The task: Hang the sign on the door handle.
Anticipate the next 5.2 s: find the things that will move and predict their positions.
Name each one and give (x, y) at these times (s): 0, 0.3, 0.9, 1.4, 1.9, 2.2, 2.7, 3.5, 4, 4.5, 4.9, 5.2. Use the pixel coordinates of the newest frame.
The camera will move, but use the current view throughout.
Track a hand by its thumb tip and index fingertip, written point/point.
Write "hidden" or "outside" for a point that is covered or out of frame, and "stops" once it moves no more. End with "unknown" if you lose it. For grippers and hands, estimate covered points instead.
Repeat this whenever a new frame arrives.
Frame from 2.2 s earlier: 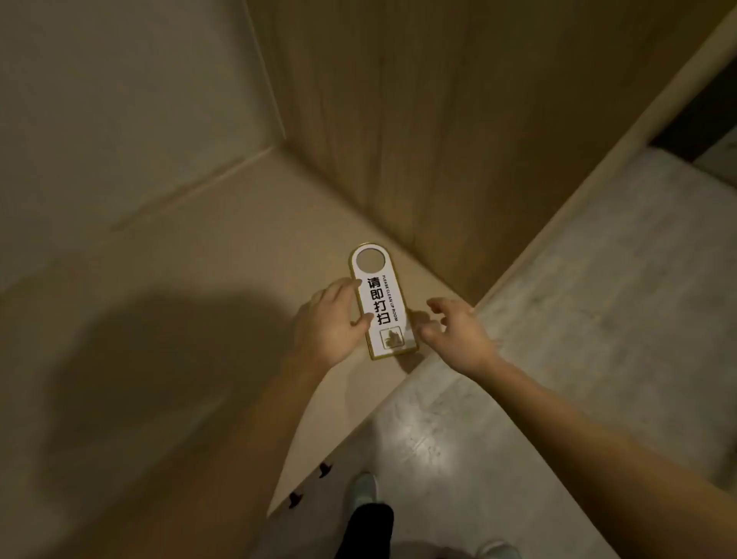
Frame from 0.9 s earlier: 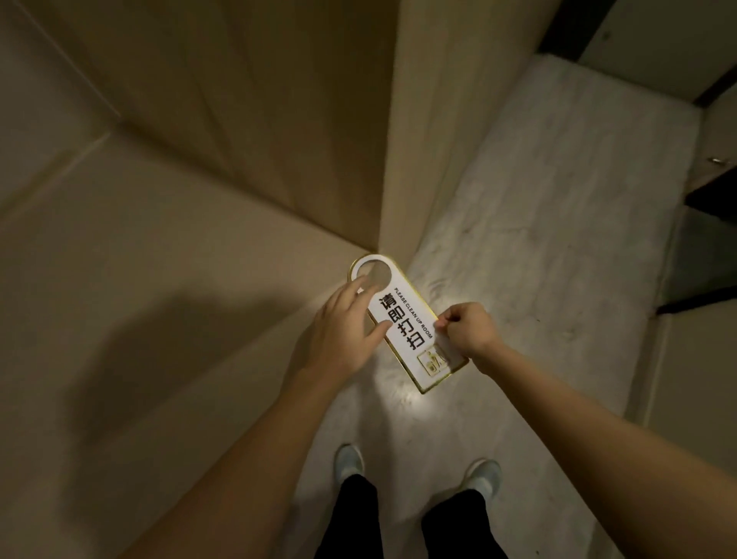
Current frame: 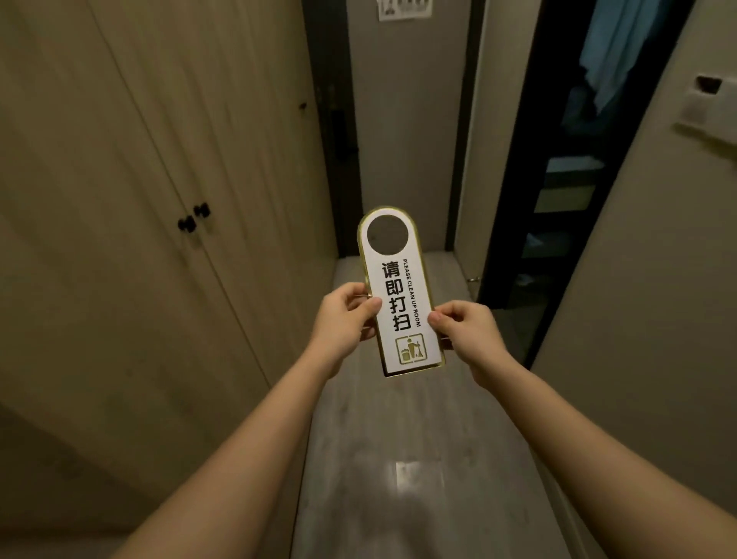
white door hanger sign with gold rim: (400, 294) (450, 246) (457, 190) (391, 127) (380, 99) (378, 80) (365, 72) (375, 49) (377, 48) (376, 46) (379, 54) (376, 61)
left hand: (377, 301)/(378, 297) (424, 250)/(427, 245) (438, 190)/(439, 187) (377, 126)/(378, 123) (370, 100)/(371, 98) (369, 81)/(369, 80) (358, 74)/(359, 73) (371, 53)/(370, 53) (380, 45)/(378, 49) (382, 46)/(376, 46) (371, 57)/(371, 55) (369, 64)/(369, 64)
right hand: (432, 314)/(426, 321) (480, 259)/(471, 264) (481, 198)/(473, 203) (409, 137)/(406, 142) (393, 107)/(392, 111) (388, 86)/(388, 89) (372, 85)/(374, 82) (373, 69)/(383, 61) (381, 65)/(380, 62) (381, 60)/(381, 59) (387, 65)/(384, 67) (385, 70)/(382, 72)

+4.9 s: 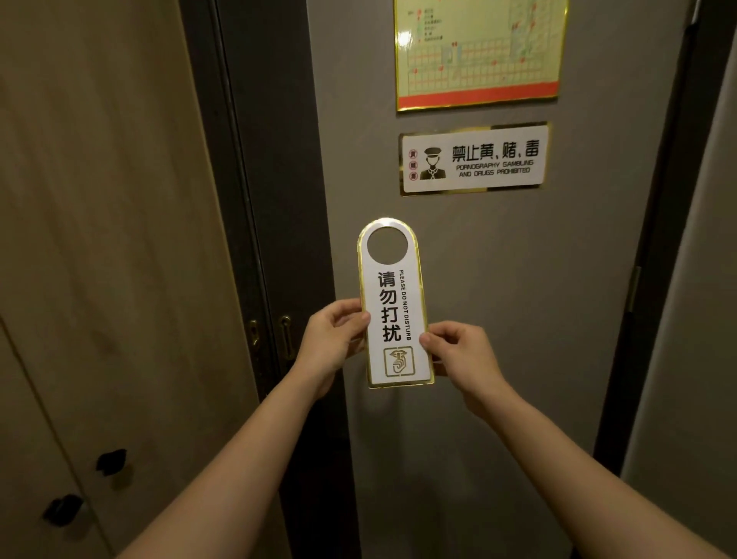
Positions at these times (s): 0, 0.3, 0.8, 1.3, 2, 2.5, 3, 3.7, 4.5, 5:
white door hanger sign with gold rim: (394, 303) (385, 318) (346, 358) (266, 372) (261, 411) (264, 424) (254, 442) (239, 469) (187, 534) outside
gray door with dark stripe and black handle: (466, 277) (466, 277) (466, 277) (466, 277) (324, 329) (328, 355) (324, 369) (328, 386) (324, 439) outside
left hand: (366, 314)/(369, 304) (360, 329)/(362, 323) (328, 370)/(328, 365) (252, 385)/(252, 381) (250, 426)/(249, 422) (253, 439)/(252, 434) (243, 461)/(242, 456) (224, 488)/(222, 484) outside/(160, 552) outside
right hand: (423, 336)/(415, 341) (415, 345)/(406, 347) (376, 371)/(371, 377) (323, 376)/(324, 370) (292, 443)/(312, 451) (302, 449)/(314, 458) (303, 450)/(309, 460) (296, 488)/(308, 495) outside outside

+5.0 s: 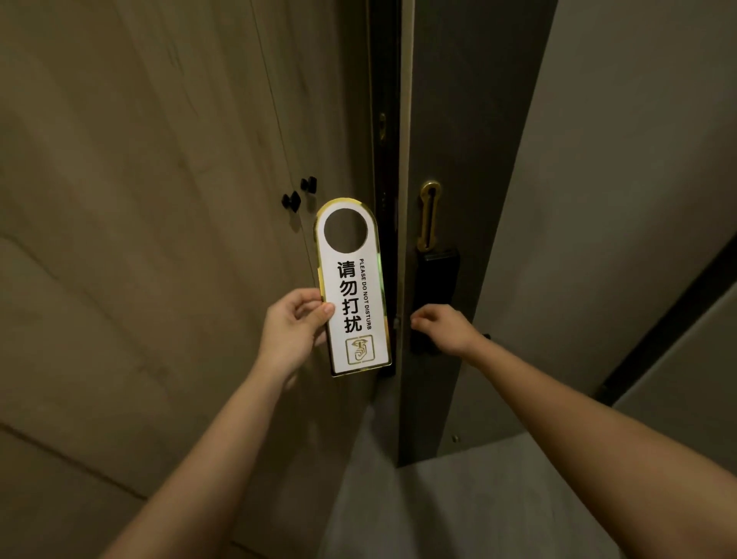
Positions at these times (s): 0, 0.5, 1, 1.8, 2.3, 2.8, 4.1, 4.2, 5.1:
white door hanger sign with gold rim: (351, 289) (342, 301) (328, 315) (453, 398) (577, 395) (684, 389) outside outside outside
gray door with dark stripe and black handle: (530, 225) (588, 235) (630, 242) outside stops
left hand: (330, 306)/(329, 298) (313, 315)/(311, 306) (296, 329)/(295, 318) (408, 410)/(417, 393) (530, 398)/(538, 390) (645, 379)/(657, 373) outside outside outside
right hand: (413, 320)/(409, 317) (412, 310)/(407, 306) (416, 311)/(461, 282) (536, 431)/(512, 424) (614, 433)/(603, 439) (732, 408)/(727, 416) outside outside outside

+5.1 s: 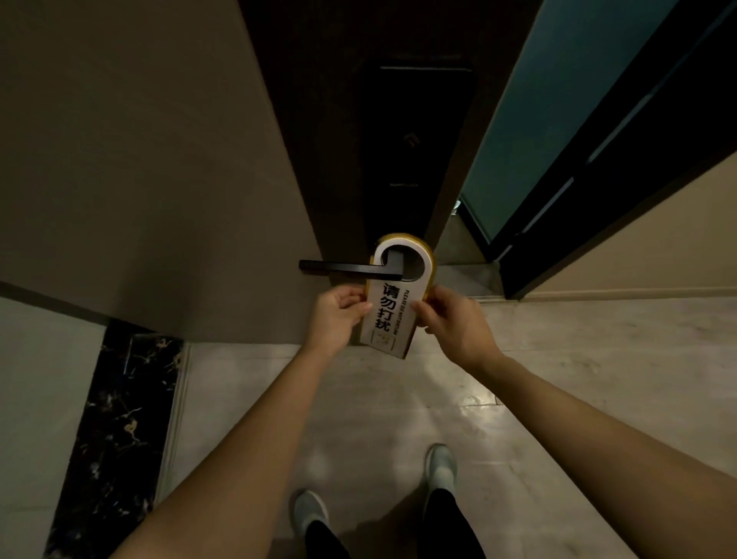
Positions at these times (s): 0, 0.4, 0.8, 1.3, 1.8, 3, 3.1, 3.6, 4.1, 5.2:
gray door with dark stripe and black handle: (248, 161) (248, 161) (248, 161) outside outside outside outside hidden hidden outside
left hand: (370, 305)/(371, 293) (372, 309)/(369, 288) (365, 303)/(354, 283) (377, 242)/(328, 182) unknown
right hand: (415, 301)/(414, 300) (419, 290)/(413, 297) (438, 249)/(429, 256) (567, 86)/(528, 101) outside unknown

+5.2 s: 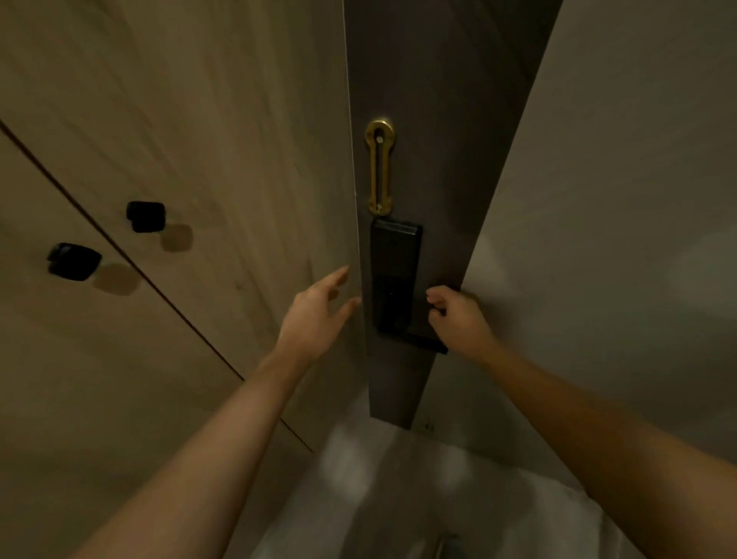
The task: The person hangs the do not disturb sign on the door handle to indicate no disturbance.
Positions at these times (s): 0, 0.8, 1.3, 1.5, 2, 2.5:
gray door with dark stripe and black handle: (530, 225) (496, 236) (496, 235) (492, 231) (494, 227) (500, 226)
left hand: (357, 297)/(345, 264) (364, 284)/(358, 263) (366, 269)/(360, 255) (365, 266)/(360, 253) (368, 260)/(365, 248) (379, 253)/(377, 241)
right hand: (433, 313)/(429, 294) (389, 283)/(405, 308) (400, 266)/(411, 288) (401, 259)/(412, 284) (401, 262)/(416, 284) (401, 263)/(423, 283)

